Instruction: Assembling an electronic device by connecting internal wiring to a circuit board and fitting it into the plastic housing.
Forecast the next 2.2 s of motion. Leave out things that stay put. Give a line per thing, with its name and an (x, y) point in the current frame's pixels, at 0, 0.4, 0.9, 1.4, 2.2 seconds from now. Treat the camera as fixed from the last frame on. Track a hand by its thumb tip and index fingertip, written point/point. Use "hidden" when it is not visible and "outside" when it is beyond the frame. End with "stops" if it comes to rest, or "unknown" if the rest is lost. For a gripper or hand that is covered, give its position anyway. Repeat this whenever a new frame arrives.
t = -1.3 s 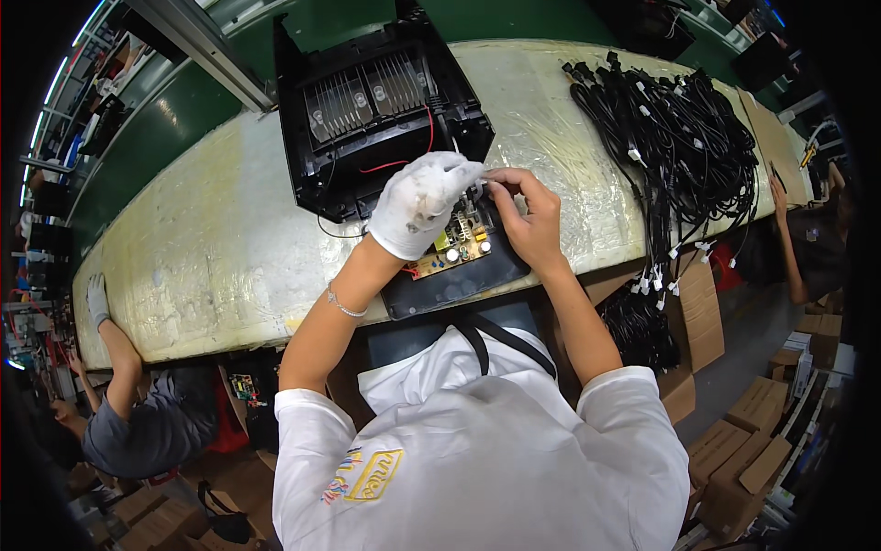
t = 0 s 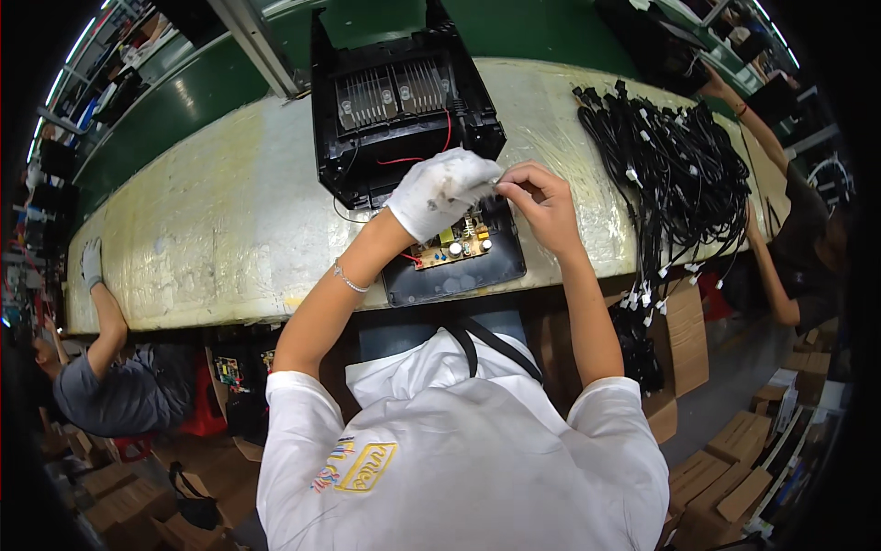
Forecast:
left hand: (483, 190)/(490, 177) (480, 186)/(483, 180) (500, 180)/(468, 167) (498, 180)/(467, 165) (415, 330)/(422, 309)
right hand: (503, 188)/(502, 185) (520, 176)/(525, 178) (497, 172)/(500, 185) (508, 165)/(524, 177) (441, 199)/(398, 196)

